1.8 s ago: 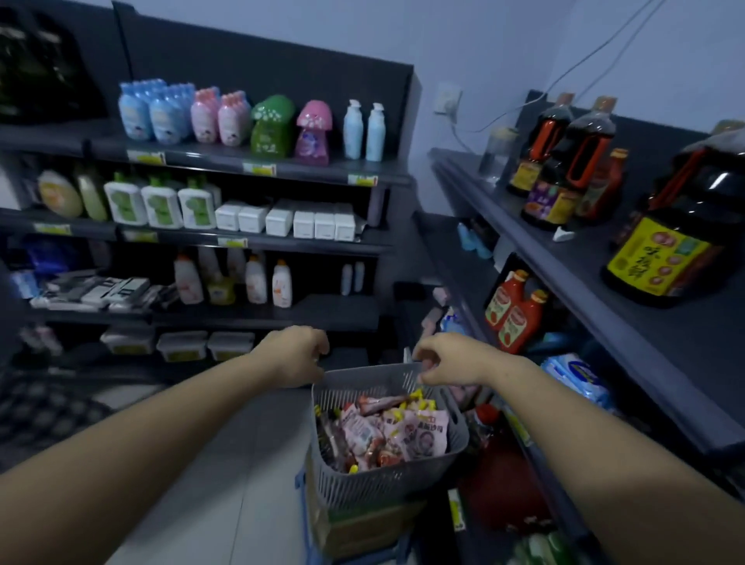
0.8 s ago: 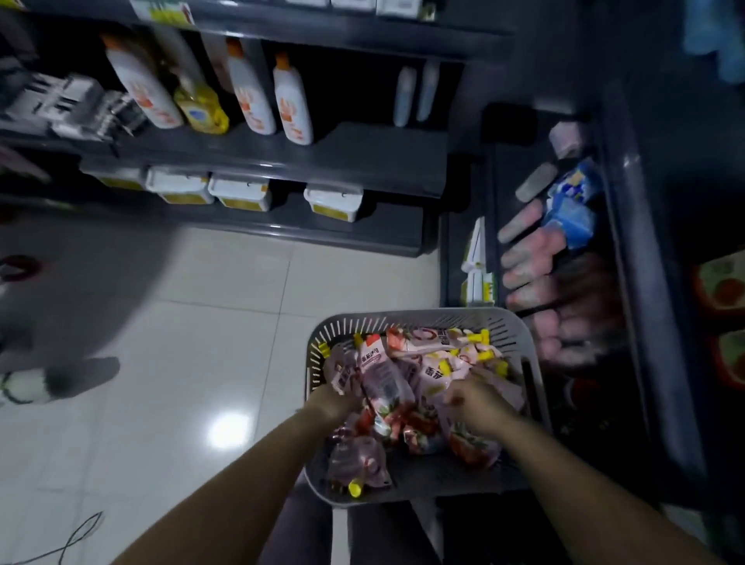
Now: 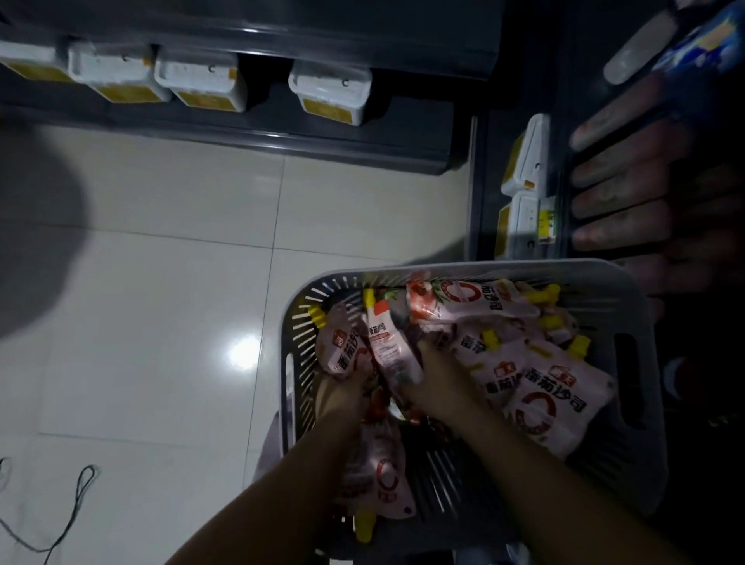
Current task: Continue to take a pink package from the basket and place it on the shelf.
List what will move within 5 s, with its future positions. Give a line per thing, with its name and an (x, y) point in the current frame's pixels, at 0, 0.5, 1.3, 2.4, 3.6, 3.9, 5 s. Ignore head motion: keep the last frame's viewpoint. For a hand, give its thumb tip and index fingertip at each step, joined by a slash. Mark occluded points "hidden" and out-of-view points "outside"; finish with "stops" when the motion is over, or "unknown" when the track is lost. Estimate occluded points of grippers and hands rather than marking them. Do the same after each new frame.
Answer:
pink ketchup pouch with yellow cap: (342, 348) (372, 378) (419, 381) hidden hidden hidden hidden
pink ketchup pouch with yellow cap: (393, 352) (410, 381) (491, 443) hidden hidden hidden hidden
left hand: (369, 352)/(360, 355) (404, 392)/(394, 388) (452, 405)/(445, 384) unknown
right hand: (394, 380)/(407, 346) (410, 421)/(435, 429) (479, 427)/(457, 396) unknown

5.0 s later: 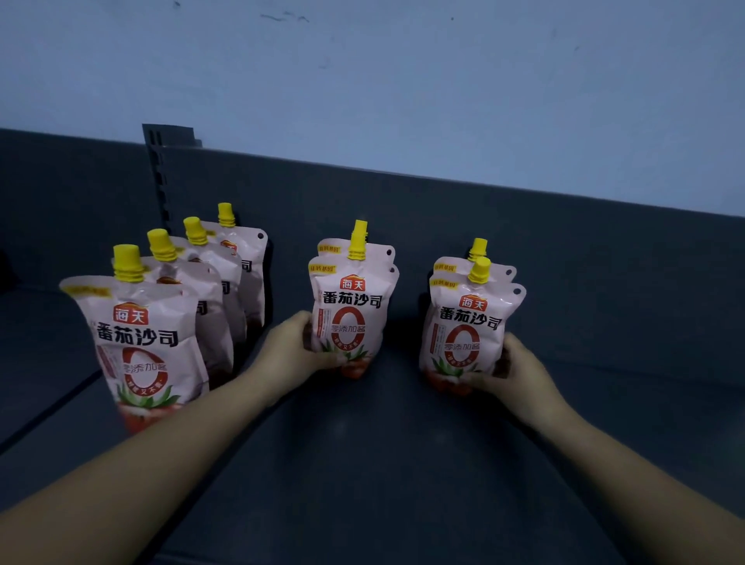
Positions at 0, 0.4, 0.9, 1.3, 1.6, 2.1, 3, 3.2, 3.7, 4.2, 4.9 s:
pink ketchup pouch with yellow cap: (350, 316) (352, 311) (345, 308) (372, 287) (366, 286) (374, 277) (353, 309) (350, 313) (348, 313) stops
left hand: (348, 360)/(333, 323) (344, 352)/(329, 328) (339, 331)/(333, 322) (361, 342)/(343, 270) (344, 352)/(342, 264) (343, 328)/(342, 254) (343, 372)/(328, 275) (345, 369)/(313, 271) (332, 373)/(309, 299) (335, 412)/(296, 360) unknown
right hand: (459, 382)/(472, 340) (460, 374)/(490, 349) (376, 400)/(397, 326) (349, 360)/(382, 282) (369, 358)/(377, 276) (385, 345)/(379, 277) (352, 372)/(379, 291) (356, 363)/(381, 286) (366, 371)/(381, 299) (375, 441)/(369, 381) outside

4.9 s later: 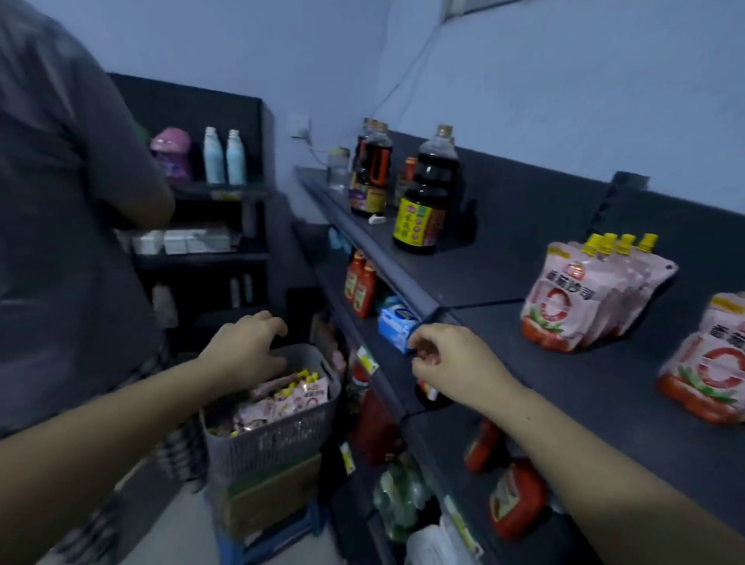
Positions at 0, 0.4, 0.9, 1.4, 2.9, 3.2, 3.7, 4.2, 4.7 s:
pink ketchup pouch with yellow cap: hidden hidden (284, 415) (284, 415) (277, 397) (265, 411) (263, 421) (265, 379) (258, 312)
pink ketchup pouch with yellow cap: (309, 397) (309, 397) (309, 397) (309, 397) (306, 407) (309, 400) (300, 414) (294, 368) (293, 310)
left hand: (291, 357)/(289, 327) (183, 358)/(182, 333) (215, 351)/(214, 334) (239, 359)/(236, 360) (275, 401)/(273, 405) (261, 406)/(255, 404) (272, 411)/(264, 422) (272, 369)/(272, 372) (258, 296)/(262, 307)
right hand: (413, 357)/(406, 346) (268, 342)/(269, 329) (282, 338)/(286, 335) (306, 354)/(318, 355) (303, 404)/(307, 405) (305, 399)/(309, 399) (295, 412)/(300, 411) (291, 364)/(286, 369) (287, 312)/(287, 315)

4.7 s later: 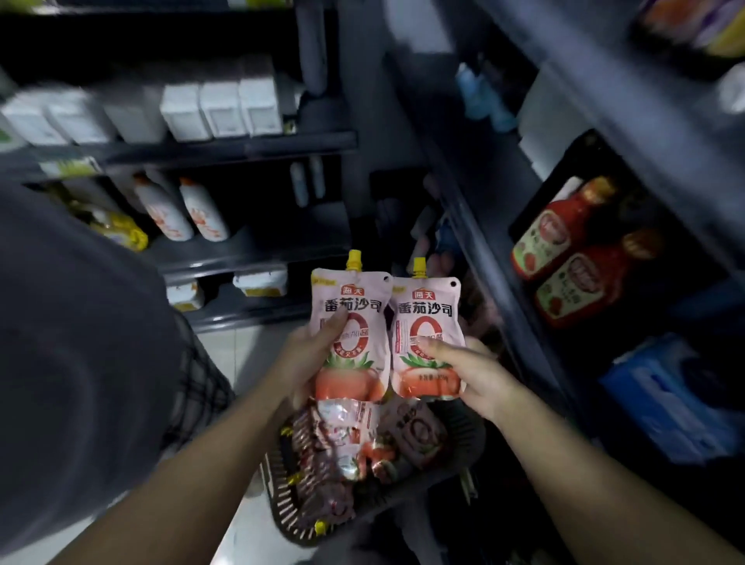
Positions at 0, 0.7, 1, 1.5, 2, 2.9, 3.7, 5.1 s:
pink ketchup pouch with yellow cap: (350, 334) (471, 453) hidden hidden hidden hidden hidden hidden
pink ketchup pouch with yellow cap: (426, 337) outside hidden hidden hidden hidden hidden hidden
left hand: (351, 317)/(359, 325) (509, 560)/(512, 441) unknown
right hand: (414, 346)/(409, 336) outside/(675, 549) unknown

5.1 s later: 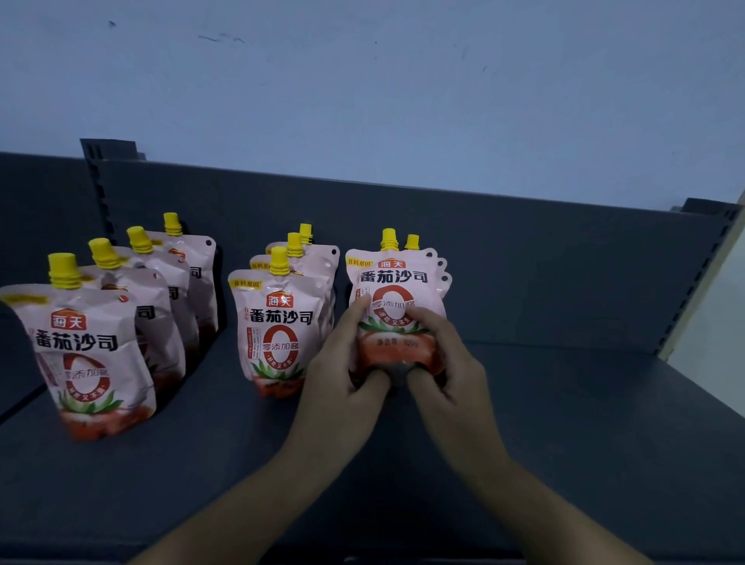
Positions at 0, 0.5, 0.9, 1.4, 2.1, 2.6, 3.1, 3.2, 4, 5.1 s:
pink ketchup pouch with yellow cap: (393, 309) (386, 314) (404, 323) (413, 344) (416, 345) (416, 345) hidden hidden hidden hidden
left hand: (383, 367)/(374, 290) (370, 369)/(367, 289) (395, 393)/(349, 280) (404, 395)/(392, 308) (388, 409)/(366, 355) (72, 502)/(79, 452) unknown
right hand: (405, 370)/(395, 311) (418, 372)/(396, 311) (413, 391)/(420, 320) (415, 389)/(419, 341) (432, 380)/(458, 368) (188, 463)/(174, 419) unknown

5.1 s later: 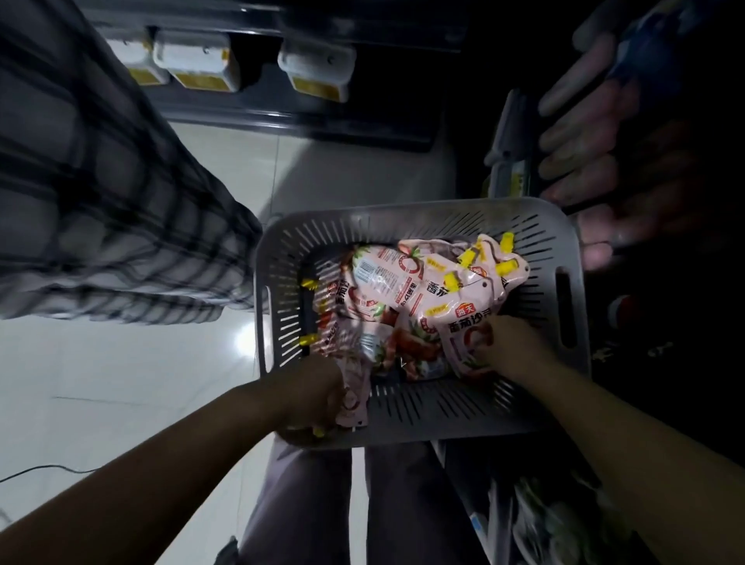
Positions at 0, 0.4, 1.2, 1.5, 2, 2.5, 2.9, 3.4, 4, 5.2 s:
pink ketchup pouch with yellow cap: (346, 394) (355, 388) (346, 303) (368, 307) (393, 332) (408, 401) hidden hidden hidden hidden
pink ketchup pouch with yellow cap: (466, 332) (467, 328) (463, 328) (439, 334) (467, 330) (537, 316) hidden hidden hidden hidden
left hand: (328, 415)/(331, 425) (364, 401)/(372, 374) (356, 333)/(333, 324) (369, 333)/(358, 321) (400, 359)/(403, 336) (434, 384)/(444, 326) unknown
right hand: (475, 346)/(479, 335) (473, 340)/(491, 319) (464, 346)/(469, 319) (438, 341)/(437, 321) (464, 322)/(455, 312) (540, 245)/(504, 269) unknown

